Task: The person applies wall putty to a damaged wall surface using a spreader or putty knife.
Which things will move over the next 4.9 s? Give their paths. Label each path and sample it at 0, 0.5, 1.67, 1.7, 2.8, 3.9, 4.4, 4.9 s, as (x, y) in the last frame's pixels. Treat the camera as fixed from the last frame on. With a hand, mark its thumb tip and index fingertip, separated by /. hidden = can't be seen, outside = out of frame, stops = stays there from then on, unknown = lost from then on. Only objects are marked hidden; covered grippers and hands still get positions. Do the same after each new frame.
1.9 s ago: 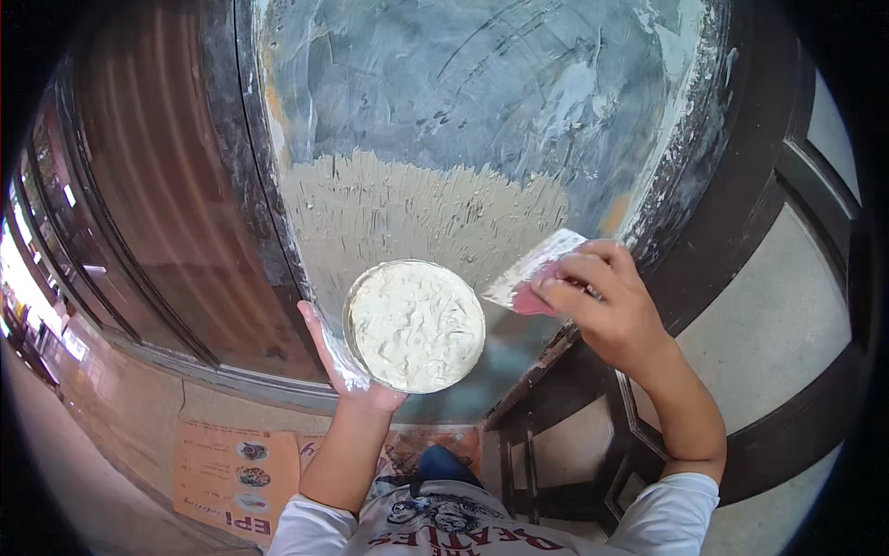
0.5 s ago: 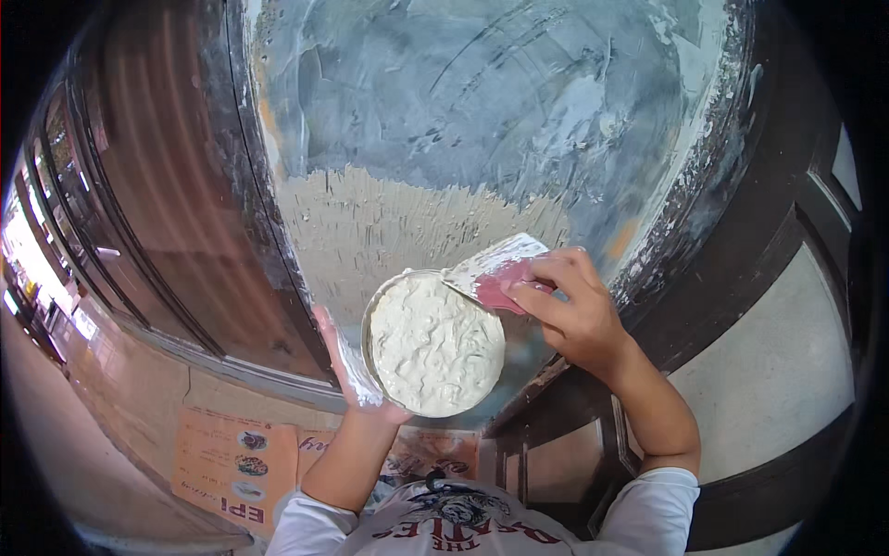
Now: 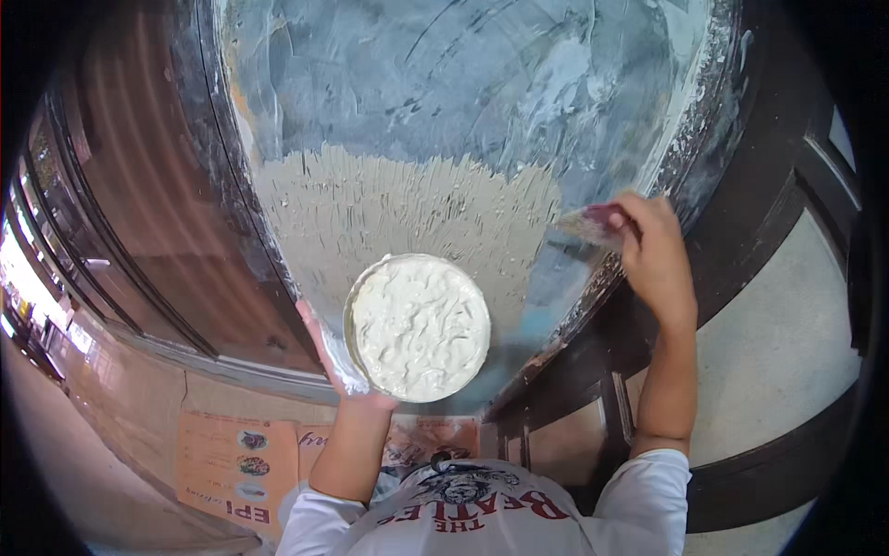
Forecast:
round tub of white putty: (417, 328) (403, 336) (406, 342) (405, 342) (396, 342) (398, 346) stops
red putty spreader: (593, 227) (579, 229) (577, 230) (580, 224) (575, 241) (589, 223) (573, 237) (584, 213)
left hand: (297, 305)/(384, 262) (286, 320)/(367, 276) (294, 328)/(369, 288) (296, 327)/(370, 288) (288, 333)/(360, 292) (290, 336)/(363, 294) (293, 337)/(367, 296) unknown
right hand: (621, 220)/(614, 208) (603, 222)/(594, 212) (604, 219)/(598, 210) (606, 216)/(600, 206) (599, 225)/(598, 217) (611, 212)/(608, 204) (593, 222)/(592, 214) (602, 204)/(603, 194)

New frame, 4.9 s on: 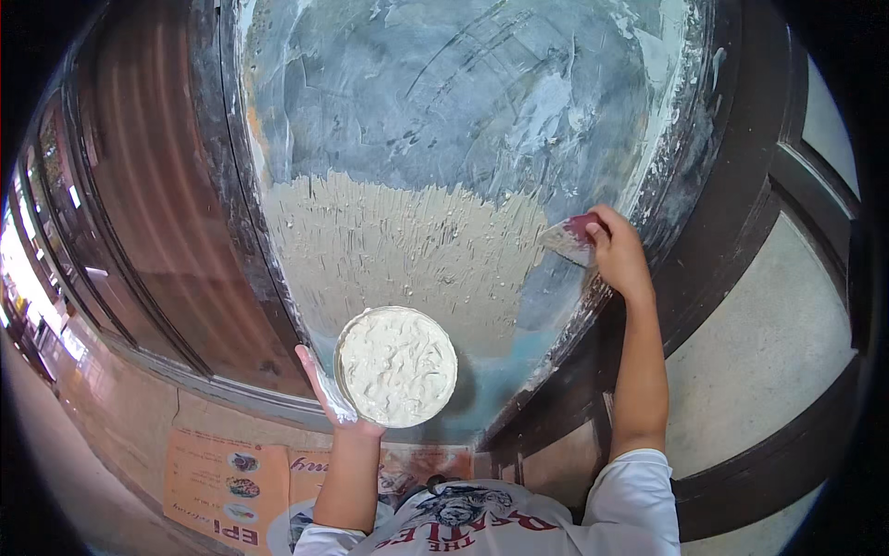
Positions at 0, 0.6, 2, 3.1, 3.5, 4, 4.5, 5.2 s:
round tub of white putty: (398, 367) (402, 368) (402, 343) (399, 330) (415, 332) (408, 334) (402, 336) (357, 345)
red putty spreader: (571, 238) (567, 258) (504, 257) (462, 251) (460, 251) (462, 257) (449, 263) (361, 191)
right hand: (588, 229)/(588, 220) (586, 242)/(586, 233) (536, 251)/(525, 239) (483, 292)/(467, 270) (478, 294)/(467, 273) (480, 299)/(466, 282) (469, 304)/(458, 288) (384, 176)/(384, 161)

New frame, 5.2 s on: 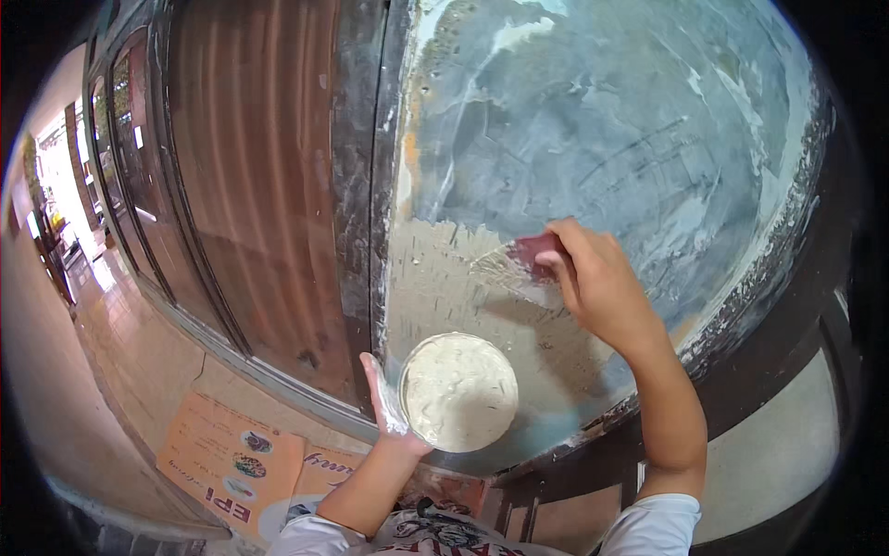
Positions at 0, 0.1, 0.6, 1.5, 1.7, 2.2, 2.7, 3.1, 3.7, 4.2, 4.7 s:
round tub of white putty: (458, 392) (430, 382) (369, 378) (373, 379) (370, 378) (366, 382) (363, 379) (358, 375) (373, 366) (373, 331) (392, 335)
red putty spreader: (521, 264) (494, 231) (431, 191) (442, 188) (435, 194) (445, 190) (426, 211) (430, 209) (403, 300) (451, 304) (480, 299)
left hand: (360, 356)/(447, 341) (332, 353)/(415, 329) (286, 357)/(350, 333) (295, 352)/(356, 334) (292, 350)/(356, 334) (289, 356)/(349, 338) (286, 354)/(351, 336) (282, 349)/(345, 327) (294, 339)/(367, 324) (283, 295)/(361, 272) (297, 286)/(387, 269)
right hand: (547, 258)/(549, 242) (520, 220)/(523, 205) (451, 169)/(449, 168) (460, 161)/(461, 153) (450, 174)/(451, 165) (463, 166)/(461, 161) (448, 190)/(444, 184) (448, 190)/(445, 184) (432, 303)/(419, 293) (460, 354)/(446, 329) (481, 355)/(469, 327)

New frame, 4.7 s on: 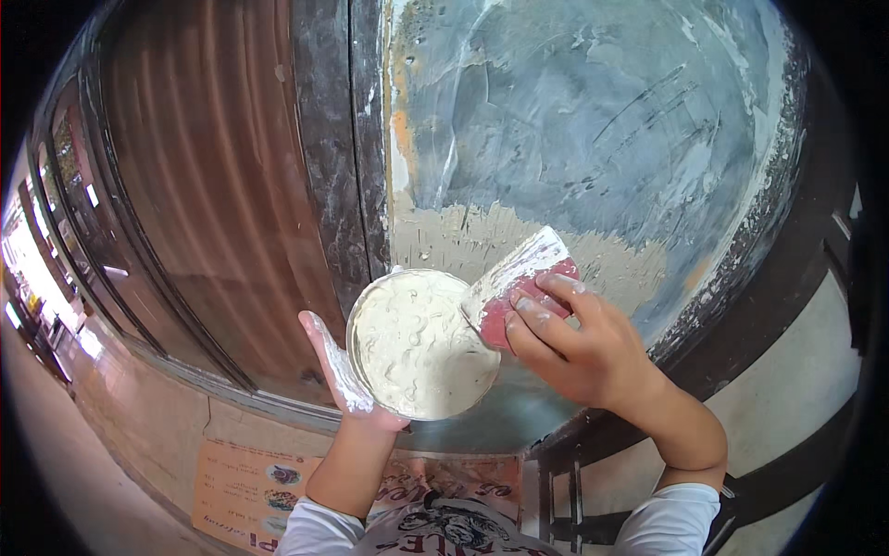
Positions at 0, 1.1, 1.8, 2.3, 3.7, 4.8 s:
round tub of white putty: (424, 345) (529, 358) (473, 366) (389, 365) (349, 364) (379, 352)
red putty spreader: (518, 285) (580, 295) (514, 233) (438, 184) (450, 185) (464, 156)
left hand: (301, 315)/(400, 272) (417, 325)/(509, 290) (358, 346)/(450, 306) (284, 349)/(362, 307) (259, 338)/(331, 309) (278, 323)/(357, 290)
right hand: (530, 344)/(515, 319) (594, 331)/(588, 307) (552, 231)/(549, 215) (453, 165)/(450, 164) (474, 158)/(469, 152) (489, 127)/(484, 119)

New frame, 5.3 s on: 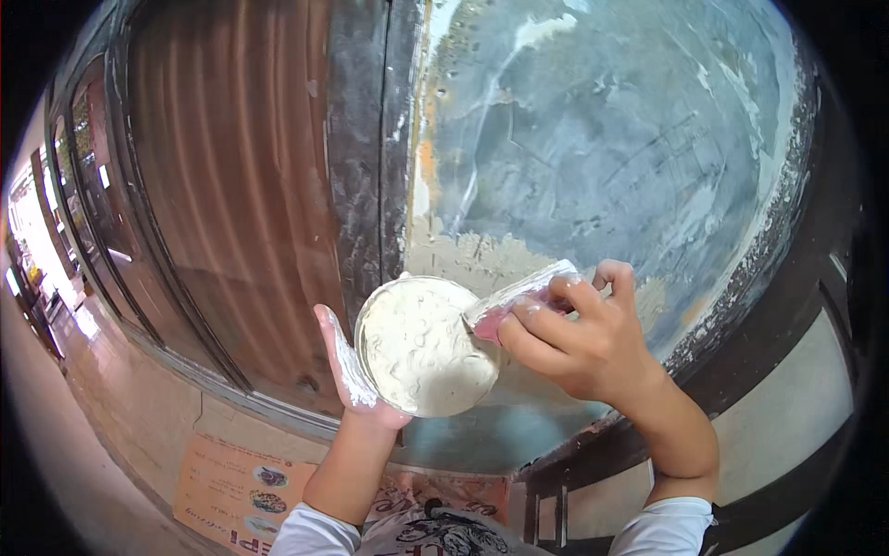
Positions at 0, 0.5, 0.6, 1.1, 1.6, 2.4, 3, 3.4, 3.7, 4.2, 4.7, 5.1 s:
round tub of white putty: (428, 346) (470, 354) (474, 355) (460, 357) (439, 363) (415, 373) (404, 367) (397, 365) (393, 363) (387, 359) (381, 359) (367, 365)
red putty spreader: (517, 300) (559, 296) (560, 296) (525, 294) (483, 303) (434, 317) (486, 232) (487, 215) (486, 214) (479, 227) (504, 203) (508, 208)
left hand: (315, 307)/(410, 277) (354, 307)/(454, 278) (358, 308)/(460, 279) (349, 311)/(452, 284) (333, 314)/(435, 291) (323, 317)/(413, 303) (314, 316)/(398, 302) (310, 319)/(388, 303) (310, 318)/(384, 301) (304, 314)/(379, 297) (300, 310)/(375, 298) (289, 317)/(361, 304)
right hand: (522, 332)/(511, 325) (560, 342)/(554, 337) (563, 341)/(558, 332) (535, 336)/(531, 327) (495, 337)/(490, 328) (457, 350)/(445, 333) (512, 219)/(511, 207) (511, 200)/(511, 188) (519, 193)/(519, 182) (506, 212)/(506, 202) (532, 187)/(534, 172) (539, 191)/(544, 181)

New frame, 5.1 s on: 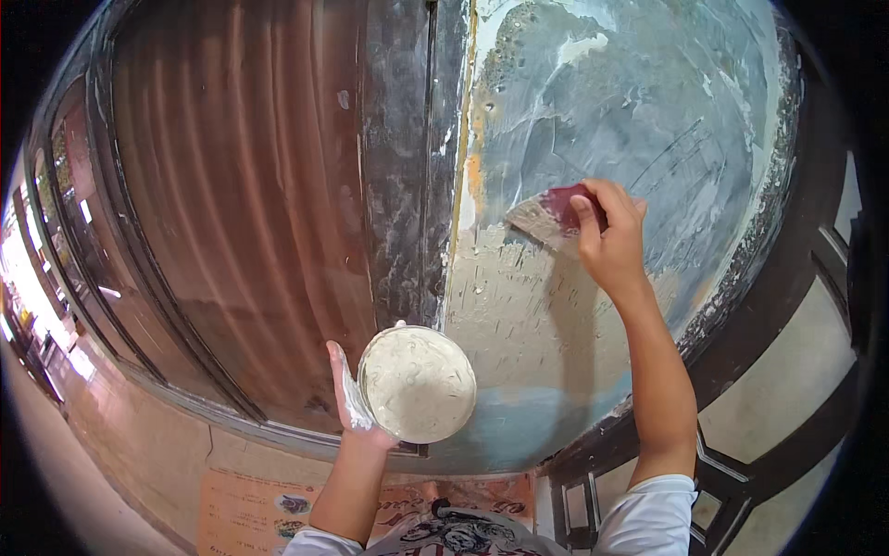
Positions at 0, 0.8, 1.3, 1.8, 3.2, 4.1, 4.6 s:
round tub of white putty: (417, 384) (406, 394) (403, 395) (410, 390) (554, 363) (596, 380) (599, 382)
red putty spreader: (547, 217) (535, 239) (526, 235) (540, 211) (645, 281) (659, 304) (654, 314)
left hand: (327, 345)/(403, 323) (312, 359)/(386, 333) (310, 361)/(383, 334) (313, 369)/(389, 342) (466, 356)/(523, 313) (505, 393)/(582, 324) (515, 392)/(591, 325)
right hand: (574, 200)/(579, 190) (562, 220)/(561, 212) (549, 218)/(549, 209) (566, 192)/(565, 182) (674, 282)/(667, 265) (669, 350)/(665, 331) (665, 353)/(656, 333)

